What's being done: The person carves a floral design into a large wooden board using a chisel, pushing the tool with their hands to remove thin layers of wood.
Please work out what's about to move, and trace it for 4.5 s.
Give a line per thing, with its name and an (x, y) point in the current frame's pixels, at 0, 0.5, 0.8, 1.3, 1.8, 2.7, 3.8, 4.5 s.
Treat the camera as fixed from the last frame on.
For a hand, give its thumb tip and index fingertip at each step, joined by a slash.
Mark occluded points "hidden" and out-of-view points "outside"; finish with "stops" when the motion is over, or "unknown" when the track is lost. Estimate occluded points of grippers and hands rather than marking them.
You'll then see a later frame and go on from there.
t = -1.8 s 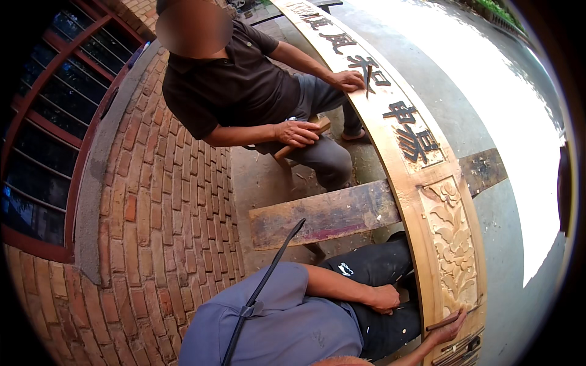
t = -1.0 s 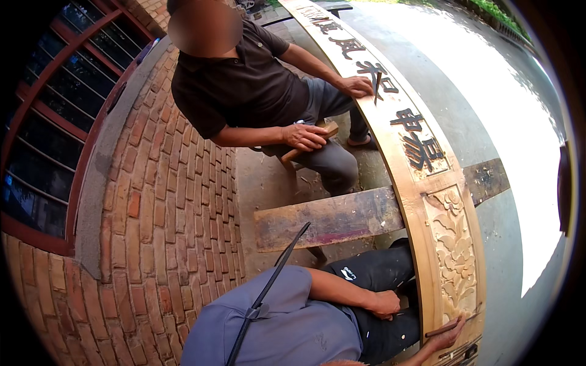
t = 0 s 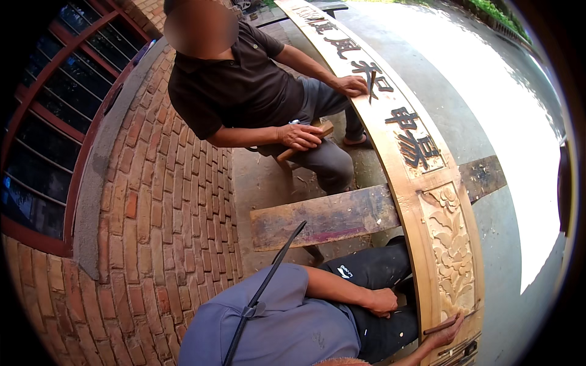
long flat chisel with a brown wooden handle: (451, 322) (450, 323) (451, 323) (464, 313) (458, 321) hidden (450, 322) (450, 319)

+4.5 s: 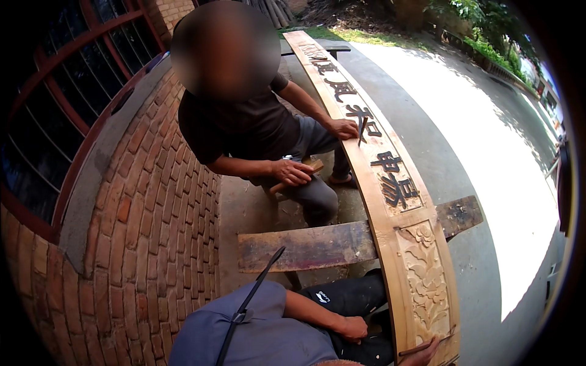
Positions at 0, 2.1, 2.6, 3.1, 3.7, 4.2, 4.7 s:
long flat chisel with a brown wooden handle: (427, 345) (425, 345) (416, 350) (414, 346) (416, 355) stops
left hand: (357, 344)/(355, 336) (354, 341)/(352, 334) (392, 309)/(400, 303) (430, 266)/(432, 258) (410, 282)/(414, 266) (407, 268)/(410, 258) (385, 322)/(388, 317)
right hand: (430, 341)/(436, 337) (428, 341)/(434, 337) (420, 349)/(426, 344) (418, 345)/(424, 340) (418, 351)/(425, 346) stops

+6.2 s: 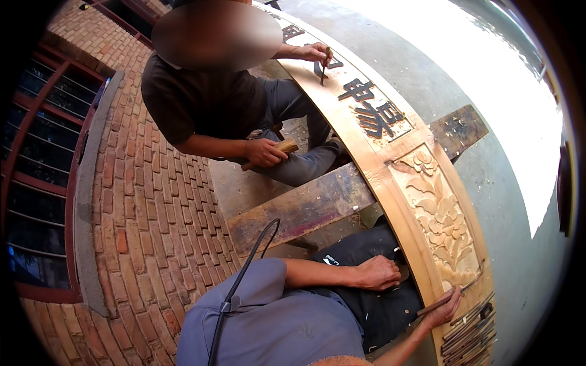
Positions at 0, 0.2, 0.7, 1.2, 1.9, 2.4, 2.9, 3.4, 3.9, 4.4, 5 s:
long flat chisel with a brown wooden handle: (451, 297) (450, 298) (446, 299) (448, 299) (446, 299) (447, 300) (447, 298) (441, 309) (445, 339) (442, 333) (439, 309)
left hand: (395, 284)/(389, 279) (395, 285)/(389, 279) (395, 284)/(389, 279) (394, 285)/(388, 279) (394, 285)/(387, 279) (394, 285)/(387, 279) (394, 284)/(388, 279) (388, 280)/(385, 277) (413, 303)/(418, 301) (432, 302)/(442, 299) (441, 295)/(457, 292)
right hand: (452, 292)/(459, 286) (452, 292)/(458, 287) (451, 293)/(458, 287) (452, 293)/(458, 287) (451, 293)/(457, 287) (451, 292)/(458, 287) (451, 291)/(457, 285) (447, 302)/(461, 297) (449, 332)/(459, 325) (443, 325)/(452, 322) (438, 300)/(449, 300)

